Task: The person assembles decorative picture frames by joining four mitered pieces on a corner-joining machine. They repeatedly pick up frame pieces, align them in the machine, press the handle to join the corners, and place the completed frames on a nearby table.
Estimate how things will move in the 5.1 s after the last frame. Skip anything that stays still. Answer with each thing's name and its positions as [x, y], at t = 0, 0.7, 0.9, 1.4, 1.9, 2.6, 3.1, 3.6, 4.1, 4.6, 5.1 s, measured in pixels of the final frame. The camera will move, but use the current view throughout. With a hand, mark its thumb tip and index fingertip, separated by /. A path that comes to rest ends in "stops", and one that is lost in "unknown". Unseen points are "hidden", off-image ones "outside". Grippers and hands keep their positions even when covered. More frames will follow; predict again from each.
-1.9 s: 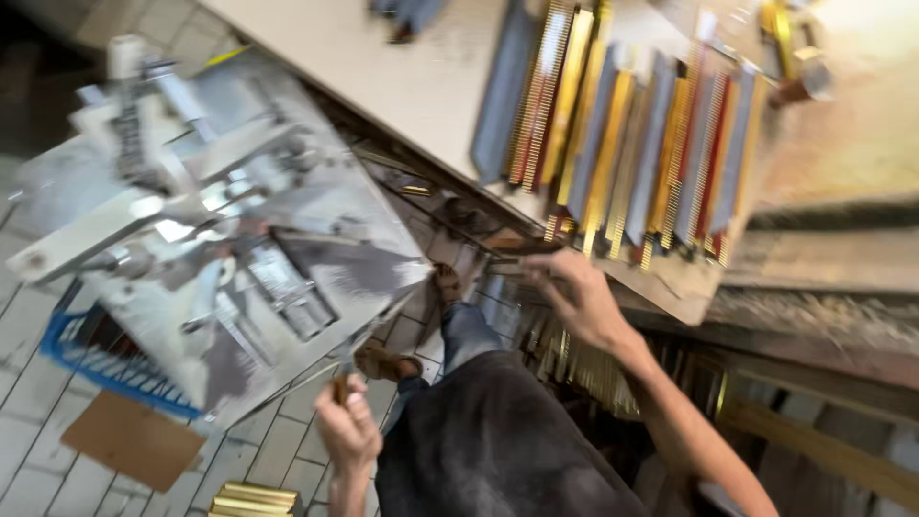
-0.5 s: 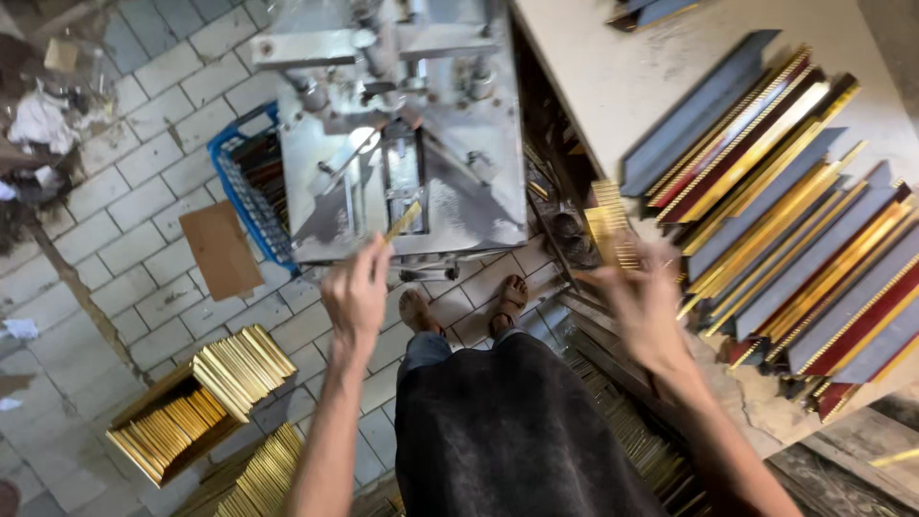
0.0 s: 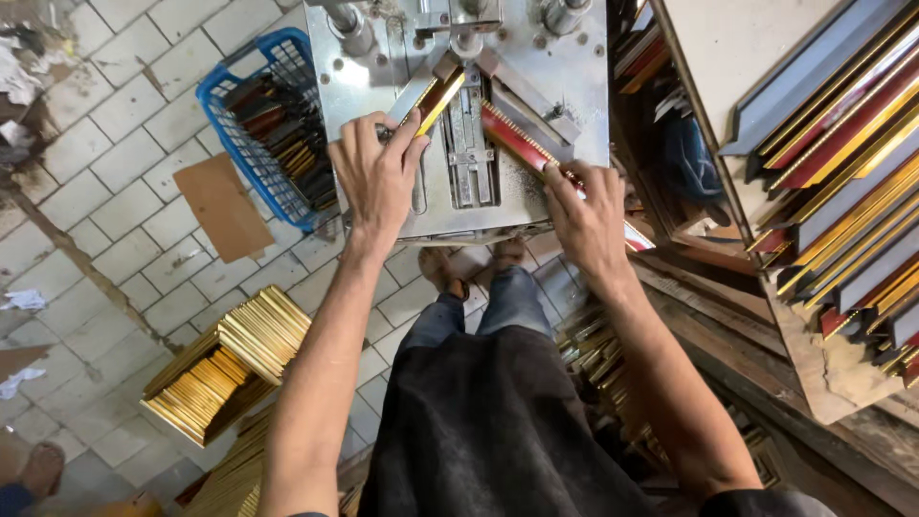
short red and gold frame piece: [432, 101] [438, 116] [435, 115] [425, 113] outside outside stops
long red and gold frame piece: [553, 169] [548, 146] [550, 146] [543, 150] outside outside outside hidden hidden hidden hidden
short red and gold frame piece: hidden hidden hidden hidden hidden outside [525, 175] [428, 133] [442, 108] stops
long red and gold frame piece: hidden hidden hidden hidden hidden hidden outside [553, 166] [550, 142] stops
left hand: [428, 143]/[416, 117] [434, 155]/[421, 127] [434, 153]/[416, 126] [421, 146]/[411, 134] [524, 183]/[520, 161] outside [551, 175]/[544, 159] [413, 174]/[396, 148] [434, 150]/[425, 120] [439, 153]/[423, 123] [425, 138]/[415, 117]
right hand: [544, 178]/[544, 153] [513, 134]/[517, 102] [515, 137]/[524, 120] [526, 166]/[539, 113] outside [829, 245]/[806, 218] outside [547, 194]/[549, 159] [520, 134]/[521, 102] [517, 132]/[531, 116] [516, 151]/[538, 101]

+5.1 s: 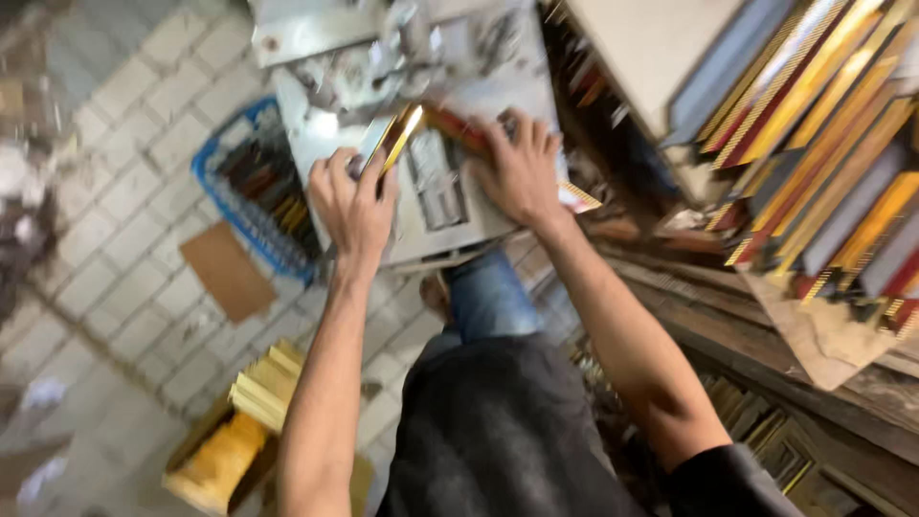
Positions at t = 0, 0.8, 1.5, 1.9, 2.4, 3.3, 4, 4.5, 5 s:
short red and gold frame piece: outside outside outside [689, 54] [471, 141] [453, 138] [453, 127] [443, 132] [116, 322]
long red and gold frame piece: hidden outside outside [582, 187] [452, 271] [439, 249] [436, 245] [427, 249] [164, 300]
short red and gold frame piece: [399, 139] [414, 261] [368, 343] [347, 310] [335, 346] [345, 307] [349, 299] [335, 296] [306, 349]
long red and gold frame piece: [505, 158] [494, 226] [456, 282] [478, 263] [359, 237] [372, 200] [371, 192] [360, 190] [390, 210]
left hand: [391, 173]/[378, 156] [504, 205]/[495, 198] [452, 263]/[458, 251] [475, 234]/[476, 211] [375, 241]/[344, 227] [406, 183]/[390, 165] [406, 166]/[387, 146] [370, 317]/[377, 303] [70, 295]/[113, 297]
right hand: [475, 171]/[485, 125] [881, 109]/outside outside [540, 197]/[519, 204] [487, 175]/[498, 153] [466, 160]/[475, 145] [469, 143]/[494, 134] [469, 149]/[494, 107] [471, 148]/[497, 116]

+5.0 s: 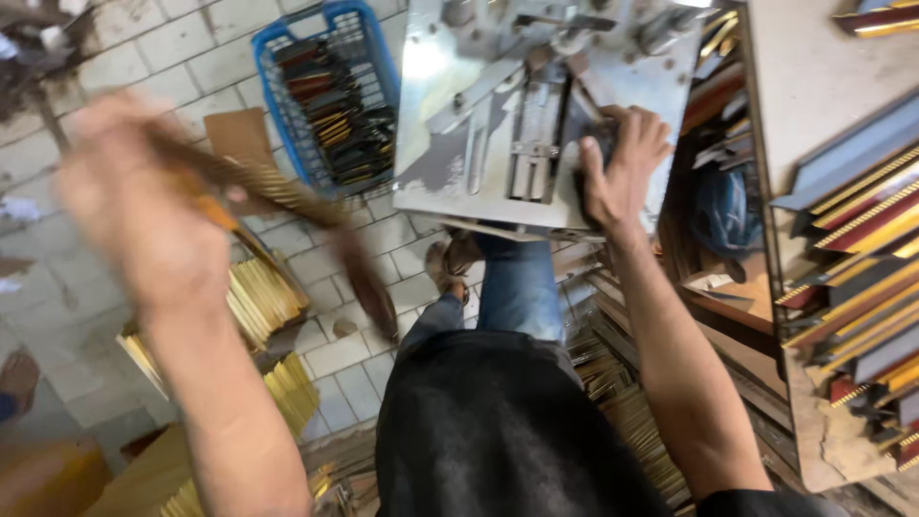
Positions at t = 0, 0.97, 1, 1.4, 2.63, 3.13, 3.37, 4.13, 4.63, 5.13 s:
short red and gold frame piece: [179, 180] [400, 242] [400, 243] [396, 243] outside hidden hidden hidden hidden hidden
long red and gold frame piece: [244, 175] [458, 146] [459, 147] [455, 149] outside hidden hidden hidden hidden hidden
short red and gold frame piece: [363, 280] [567, 114] [567, 116] [567, 118] outside hidden hidden hidden hidden hidden
long red and gold frame piece: [472, 169] [511, 226] [511, 227] [506, 228] outside hidden hidden hidden hidden hidden
short red and gold frame piece: hidden hidden hidden hidden hidden outside outside outside [541, 223] [480, 254]
left hand: [153, 131]/[191, 151] [494, 141]/[486, 114] [493, 142]/[487, 116] [496, 142]/[482, 124] [551, 145]/[528, 113] unknown
right hand: [580, 136]/[616, 114] [563, 137]/[582, 127] [562, 137]/[581, 127] [561, 142]/[585, 139] outside unknown

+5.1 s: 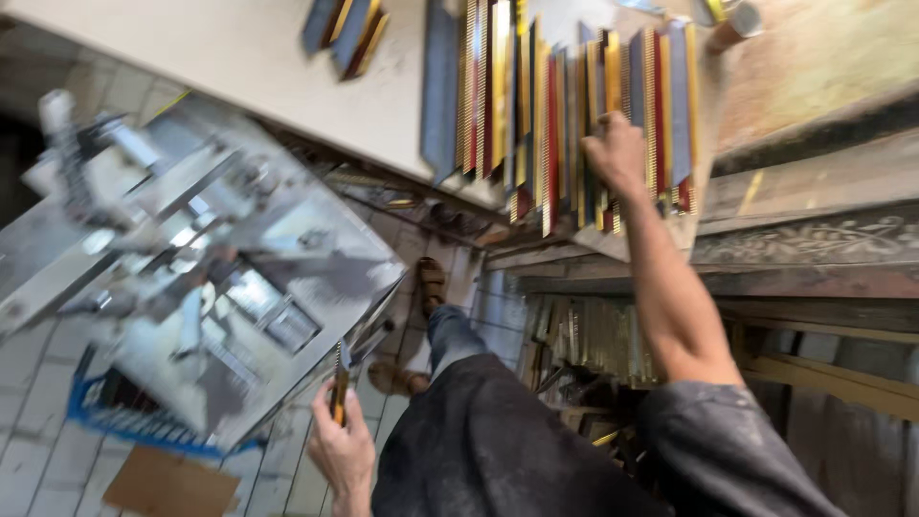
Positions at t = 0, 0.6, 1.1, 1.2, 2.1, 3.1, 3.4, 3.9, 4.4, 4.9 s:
short red and gold frame piece: [340, 385] [340, 341] [254, 300] [256, 297] [246, 293] [257, 337] [365, 47] outside hidden hidden
long red and gold frame piece: [613, 101] [364, 303] [358, 280] [344, 274] [323, 261] [327, 294] [481, 73] [555, 11] stops
short red and gold frame piece: hidden hidden hidden hidden hidden hidden hidden [350, 56] [301, 233] [230, 319]
long red and gold frame piece: hidden hidden hidden hidden hidden hidden hidden hidden [569, 112] [346, 274]
left hand: [348, 392]/[329, 383] [349, 358]/[349, 353] [257, 336]/[214, 328] [267, 329]/[208, 326] [248, 321]/[223, 314] [263, 359]/[246, 363] [277, 294]/[264, 281] [344, 79]/[331, 70] [325, 246]/[294, 236] [239, 347]/[220, 338]
right hand: [586, 128]/[603, 109] [361, 317]/[371, 278] [362, 294]/[333, 287] [356, 285]/[326, 271] [310, 270]/[289, 250] [390, 291]/[363, 269] [520, 140]/[509, 118] [530, 149]/[506, 134] [603, 73]/[602, 75] [376, 295]/[356, 278]

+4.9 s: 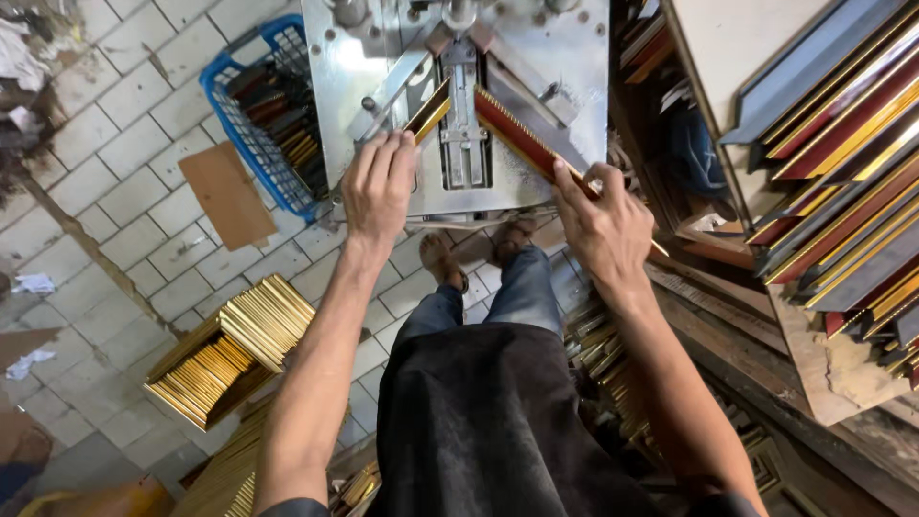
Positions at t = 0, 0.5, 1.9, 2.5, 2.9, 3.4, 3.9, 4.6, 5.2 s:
short red and gold frame piece: hidden hidden hidden hidden outside [505, 99] [521, 77] [506, 95] [513, 79]
long red and gold frame piece: outside outside outside outside [768, 117] [466, 247] [472, 214] [463, 213] [458, 210]
short red and gold frame piece: [425, 115] [437, 89] [427, 228] [474, 240] [506, 220] [339, 334] [358, 247] [351, 257] [351, 247]
long red and gold frame piece: [553, 161] [550, 129] [530, 222] [579, 230] [684, 229] [394, 243] [399, 123] [396, 140] [392, 134]
left hand: [411, 147]/[406, 126] [432, 129]/[418, 97] [459, 229]/[461, 200] [556, 208]/[554, 194] [617, 191]/[632, 160] [388, 244]/[377, 232] [415, 148]/[404, 120] [436, 123]/[422, 97] [436, 118]/[415, 88]
right hand: [559, 202]/[560, 173] [513, 114]/[522, 87] [551, 247]/[576, 204] outside [666, 174]/[664, 159] [509, 131]/[544, 108] [516, 114]/[536, 101] [500, 101]/[527, 96] [506, 94]/[545, 85]

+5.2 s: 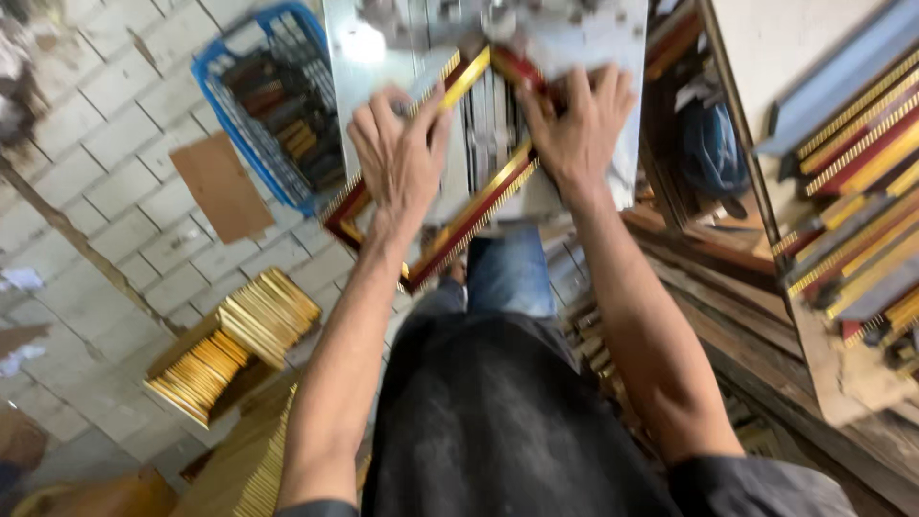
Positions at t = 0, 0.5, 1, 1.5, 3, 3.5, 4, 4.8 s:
short red and gold frame piece: [523, 75] [501, 153] [280, 307] [363, 256] outside hidden hidden hidden
long red and gold frame piece: [474, 215] [414, 262] [343, 214] [407, 136] outside hidden hidden hidden
short red and gold frame piece: [365, 253] [268, 262] [497, 164] [520, 77] outside hidden hidden hidden
long red and gold frame piece: [405, 136] [356, 158] [433, 268] [476, 212] outside hidden hidden hidden
left hand: [451, 121]/[430, 90] [294, 316]/[316, 314] [469, 103]/[462, 127] [446, 125]/[437, 94] [512, 112]/[473, 73] [517, 124]/[491, 99] [509, 139]/[491, 121] outside
right hand: [522, 95]/[562, 86] [529, 122]/[556, 74] [536, 152]/[544, 78] [525, 110]/[539, 91] outside unknown

